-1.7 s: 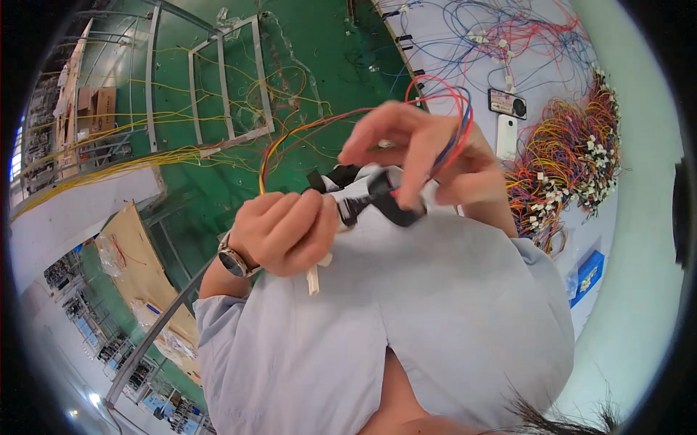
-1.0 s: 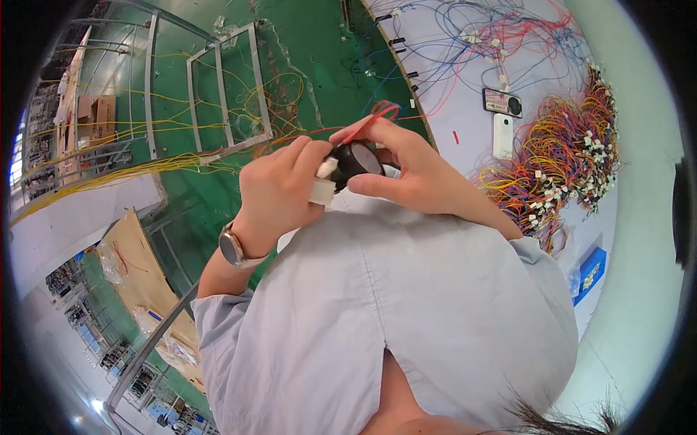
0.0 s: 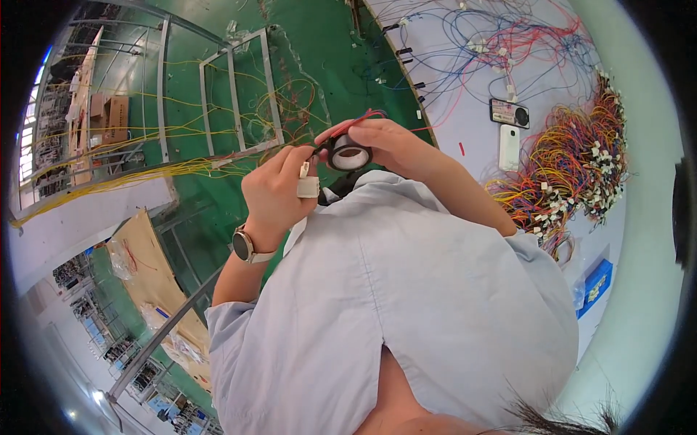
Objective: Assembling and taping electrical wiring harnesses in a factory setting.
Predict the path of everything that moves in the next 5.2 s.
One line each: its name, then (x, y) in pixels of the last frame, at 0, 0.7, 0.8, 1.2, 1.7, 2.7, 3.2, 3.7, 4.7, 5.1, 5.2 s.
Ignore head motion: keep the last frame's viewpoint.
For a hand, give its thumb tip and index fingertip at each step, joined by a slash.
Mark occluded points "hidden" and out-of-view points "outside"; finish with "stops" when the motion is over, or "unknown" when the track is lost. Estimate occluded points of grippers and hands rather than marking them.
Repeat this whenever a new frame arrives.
black electrical tape roll: (348, 152) (355, 154) (347, 149) (355, 151) (393, 123) (396, 169) (365, 99) (381, 141) (411, 109) (419, 89) (419, 67)
multicolored wire harness with white connectors: (314, 161) (301, 168) (299, 163) (312, 149) (332, 156) (346, 167) (343, 170) (337, 156) (347, 137) (360, 143) (360, 134)
left hand: (311, 158)/(310, 155) (305, 163)/(317, 165) (303, 161)/(314, 162) (321, 154)/(326, 159) (327, 144)/(338, 167) (349, 169)/(347, 173) (345, 171)/(349, 185) (342, 157)/(340, 169) (352, 136)/(352, 145) (364, 135)/(369, 155) (363, 128)/(369, 151)
right hand: (350, 143)/(327, 140) (398, 94)/(338, 124) (383, 103)/(333, 121) (352, 142)/(326, 135) (374, 143)/(354, 103) (390, 179)/(352, 138) (377, 140)/(378, 97) (382, 168)/(360, 139) (390, 141)/(368, 118) (403, 126)/(390, 82) (395, 106)/(398, 56)

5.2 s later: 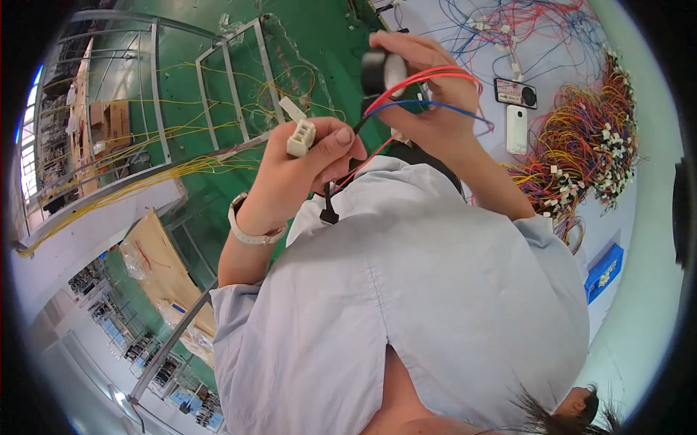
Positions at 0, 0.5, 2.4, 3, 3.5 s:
black electrical tape roll: (383, 74) (373, 121) hidden hidden (490, 103)
multicolored wire harness with white connectors: (344, 137) (321, 135) (365, 166) (367, 87) (319, 122)
left hand: (346, 131)/(355, 153) (319, 127)/(331, 148) (358, 182)/(355, 190) (363, 87)/(366, 107) (325, 121)/(334, 140)
right hand: (382, 102)/(379, 46) (379, 144)/(346, 103) (390, 185)/(392, 177) (485, 106)/(486, 100) (356, 117)/(333, 108)

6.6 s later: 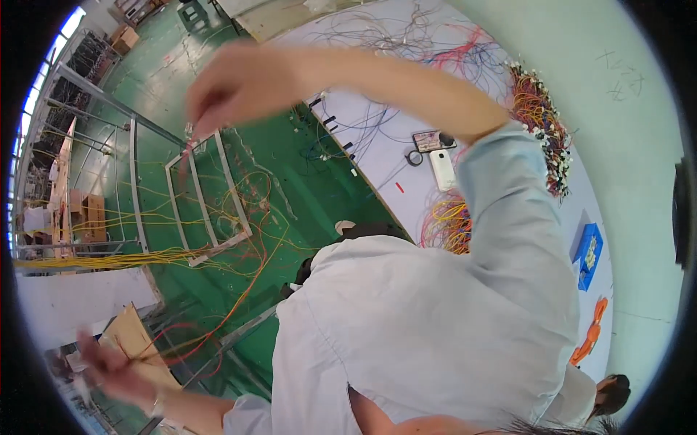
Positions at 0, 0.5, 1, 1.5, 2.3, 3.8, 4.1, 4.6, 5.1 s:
multicolored wire harness with white connectors: (136, 357) (171, 376) (178, 258) (127, 343) (126, 297) (159, 281) (85, 305) (57, 218) (48, 243)
left hand: (91, 354)/(85, 331) (149, 382)/(151, 374) (155, 254)/(163, 239) (114, 350)/(118, 346) unknown
right hand: (215, 133)/(217, 124) (306, 101)/(307, 99) (188, 253)/(181, 264) (305, 175)/(322, 179) (180, 295)/(153, 267) (183, 175)/(190, 189) (188, 152)/(197, 156) (162, 214)/(131, 188) (124, 251)/(128, 244)

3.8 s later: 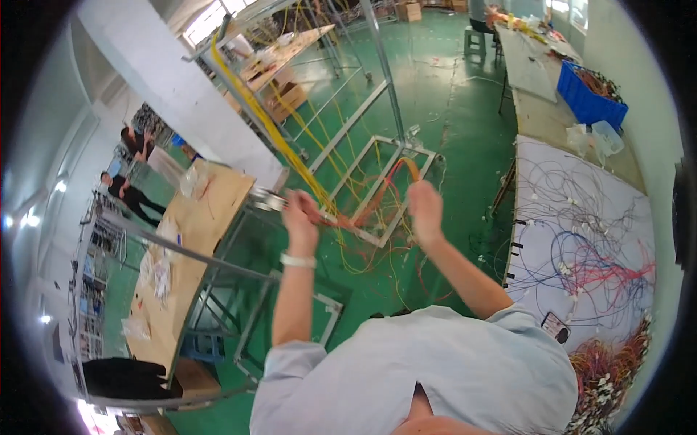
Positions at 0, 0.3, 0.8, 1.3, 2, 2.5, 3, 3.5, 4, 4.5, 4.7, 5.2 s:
multicolored wire harness with white connectors: (321, 215) (258, 162) (299, 92) (287, 102) (377, 209) (330, 203) (246, 138) (210, 119) (200, 193) (232, 243) (231, 308) (402, 262)
left hand: (284, 191)/(297, 201) (206, 116)/(216, 131) unknown
right hand: (415, 183)/(408, 195) (431, 173)/(433, 182) (378, 188)/(371, 145) (325, 173)/(330, 171) (380, 220)/(382, 224) (372, 259)/(380, 224) (335, 230)/(330, 222) (375, 185)/(374, 191) (456, 159)/(463, 173) (430, 230)/(440, 244) (424, 257)/(429, 265) (368, 352)/(374, 355)

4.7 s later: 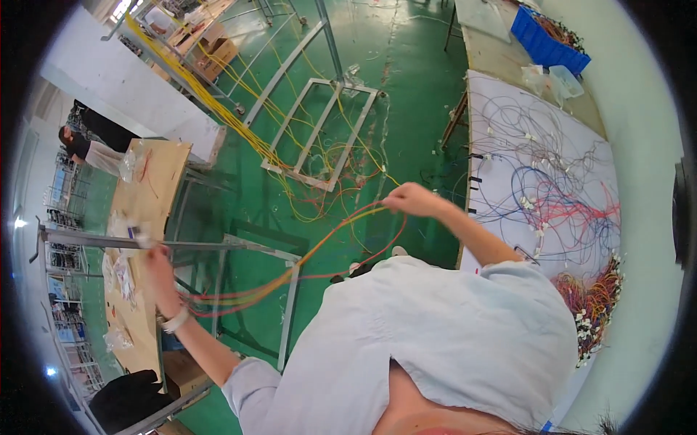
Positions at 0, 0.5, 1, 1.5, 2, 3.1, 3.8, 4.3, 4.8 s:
black electrical tape roll: hidden hidden (504, 263) (504, 263) (504, 263) (504, 263) (504, 263) (504, 263) (483, 253)
multicolored wire harness with white connectors: (191, 296) (362, 210) (365, 261) (324, 286) (298, 232) (389, 202) (399, 210) (395, 205) (386, 205)
left hand: (159, 244)/(164, 252) (356, 199)/(358, 203) (368, 250)/(367, 256) (323, 279)/(326, 284) (288, 233)/(292, 235) (395, 180)/(401, 185) (405, 199)/(407, 207) (404, 198)/(404, 205) (391, 193)/(392, 203)
right hand: (386, 203)/(393, 210) (342, 315)/(349, 317) (356, 192)/(363, 181) (359, 93)/(358, 98) (413, 121)/(412, 113) (411, 217)/(409, 213) (418, 169)/(411, 184) (486, 246)/(492, 245) (474, 253)/(480, 252)

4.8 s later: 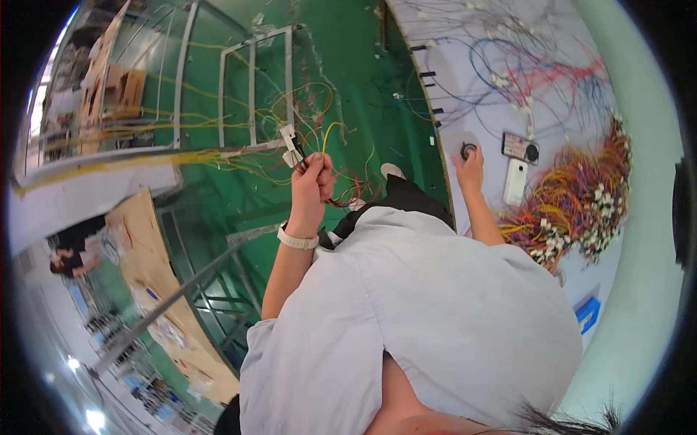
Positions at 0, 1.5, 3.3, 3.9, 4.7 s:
black electrical tape roll: (468, 151) (295, 222) hidden hidden hidden
multicolored wire harness with white connectors: (320, 172) (264, 219) (290, 213) (270, 230) (259, 272)
left hand: (319, 155)/(325, 167) (263, 204)/(275, 206) (286, 213)/(280, 210) (261, 224)/(267, 222) (224, 270)/(245, 275)
right hand: (459, 154)/(466, 151) (311, 222)/(283, 200) (286, 209)/(283, 203) (467, 136)/(470, 143) (274, 199)/(265, 184)

